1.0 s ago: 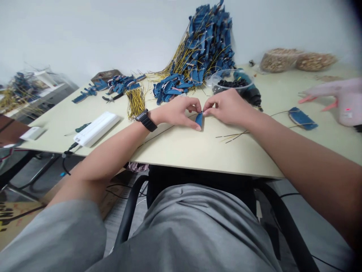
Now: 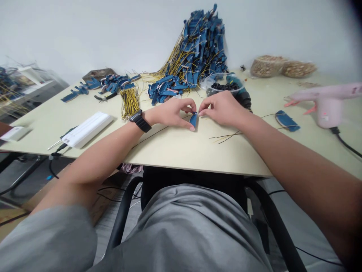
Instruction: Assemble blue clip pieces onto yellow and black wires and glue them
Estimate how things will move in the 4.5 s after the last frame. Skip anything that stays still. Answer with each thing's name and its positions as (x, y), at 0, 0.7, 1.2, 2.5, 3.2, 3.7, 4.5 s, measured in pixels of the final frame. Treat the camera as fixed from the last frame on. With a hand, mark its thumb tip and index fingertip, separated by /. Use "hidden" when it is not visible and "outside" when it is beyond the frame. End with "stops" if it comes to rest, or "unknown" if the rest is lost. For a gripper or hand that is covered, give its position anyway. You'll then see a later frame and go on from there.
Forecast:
left hand: (195, 134)/(194, 115) (196, 133)/(194, 117) (194, 133)/(192, 116) (133, 103)/(137, 105) (133, 102)/(137, 106) (138, 108)/(139, 109) (139, 104)/(140, 106)

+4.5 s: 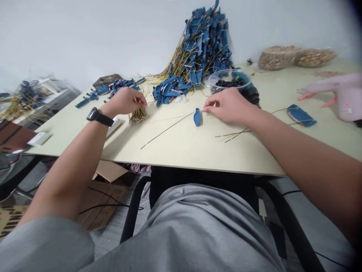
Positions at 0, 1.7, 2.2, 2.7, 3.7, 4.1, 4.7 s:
yellow wire: hidden hidden (164, 122) (188, 151) (172, 124) (185, 104) (179, 116)
right hand: (203, 108)/(201, 112) (203, 100)/(205, 105) (186, 115)/(199, 118) (199, 120)/(205, 124) (192, 114)/(203, 114) (198, 110)/(205, 109) (204, 110)/(207, 112)

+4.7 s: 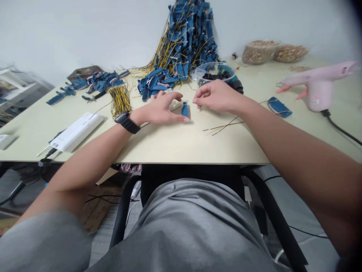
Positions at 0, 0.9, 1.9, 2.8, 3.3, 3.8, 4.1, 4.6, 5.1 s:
blue clip piece: (185, 111) (185, 100) (171, 104) (173, 95) (175, 92) (177, 96) (177, 96) (179, 97) (181, 95)
black wire: (146, 125) (179, 139) (183, 153) (186, 147) (192, 144) (202, 143) (204, 143) (208, 141) (213, 136)
yellow wire: (166, 111) (159, 128) (158, 156) (161, 153) (165, 150) (166, 149) (166, 149) (168, 150) (173, 151)
left hand: (189, 122)/(184, 102) (179, 90)/(176, 93) (166, 103)/(178, 103) (175, 109)/(176, 92) (181, 103)/(175, 91) (183, 107)/(176, 95) (183, 106)/(175, 96) (186, 109)/(179, 97) (181, 110)/(182, 94)
right hand: (191, 104)/(195, 106) (183, 106)/(183, 93) (180, 102)/(167, 97) (175, 100)/(178, 97) (170, 105)/(181, 107) (179, 102)/(187, 99) (174, 100)/(188, 99) (170, 102)/(183, 105) (177, 105)/(186, 100)

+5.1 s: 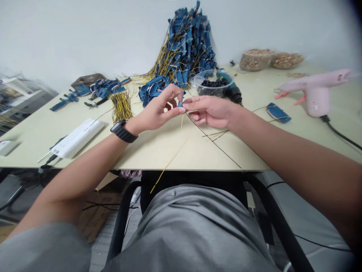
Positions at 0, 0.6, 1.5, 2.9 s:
blue clip piece: (180, 104) (180, 102) (180, 102) (181, 95)
black wire: (213, 142) (214, 141) (214, 143) (223, 136)
yellow wire: (173, 156) (188, 158) (189, 158) (193, 153)
left hand: (181, 116)/(182, 101) (181, 115)/(181, 100) (180, 115)/(180, 96) (179, 110)/(178, 94)
right hand: (177, 112)/(185, 106) (175, 107)/(185, 104) (174, 107)/(186, 104) (171, 98)/(186, 105)

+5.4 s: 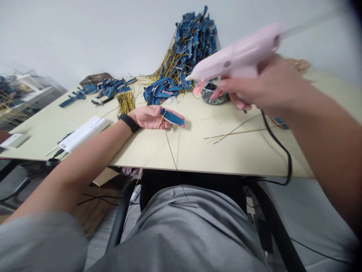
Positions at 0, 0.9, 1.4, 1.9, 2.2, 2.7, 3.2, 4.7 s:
pink hot glue gun: (240, 57) (201, 95) stops
right hand: (216, 91)/(216, 88) (188, 114)/(195, 114) (190, 115)/(194, 113) (191, 115)/(192, 112) (193, 114)/(195, 114) (197, 114)/(200, 118) (197, 115)/(200, 118) (194, 116)/(198, 116)

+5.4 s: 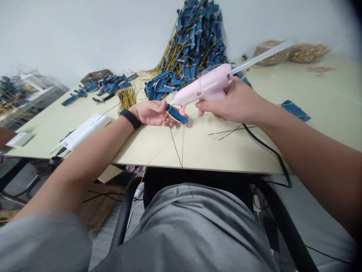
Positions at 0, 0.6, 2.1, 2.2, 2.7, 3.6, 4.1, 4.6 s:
blue clip piece: (177, 115) (177, 115) (175, 116) (175, 116) (174, 116) (176, 117) (172, 109) (178, 42)
black wire: (179, 156) (179, 157) (176, 157) (176, 157) (175, 156) (180, 159) (175, 151) (170, 101)
yellow wire: (154, 150) (154, 151) (152, 151) (152, 152) (151, 152) (152, 141) (153, 144) (145, 87)
pink hot glue gun: (209, 85) (213, 86) outside outside (348, 86) (350, 90) (350, 90) hidden
left hand: (171, 100)/(179, 115) (168, 106)/(181, 118) (169, 104)/(185, 117) (169, 105)/(185, 117) (165, 102)/(183, 117) (167, 106)/(181, 115) (169, 89)/(179, 109) (143, 51)/(174, 81)
right hand: (198, 107)/(200, 111) (200, 112)/(205, 110) (326, 70)/(324, 67) (322, 83)/(324, 79) (329, 115)/(351, 114) (177, 115)/(179, 117) (174, 107)/(180, 113) (199, 33)/(188, 40)

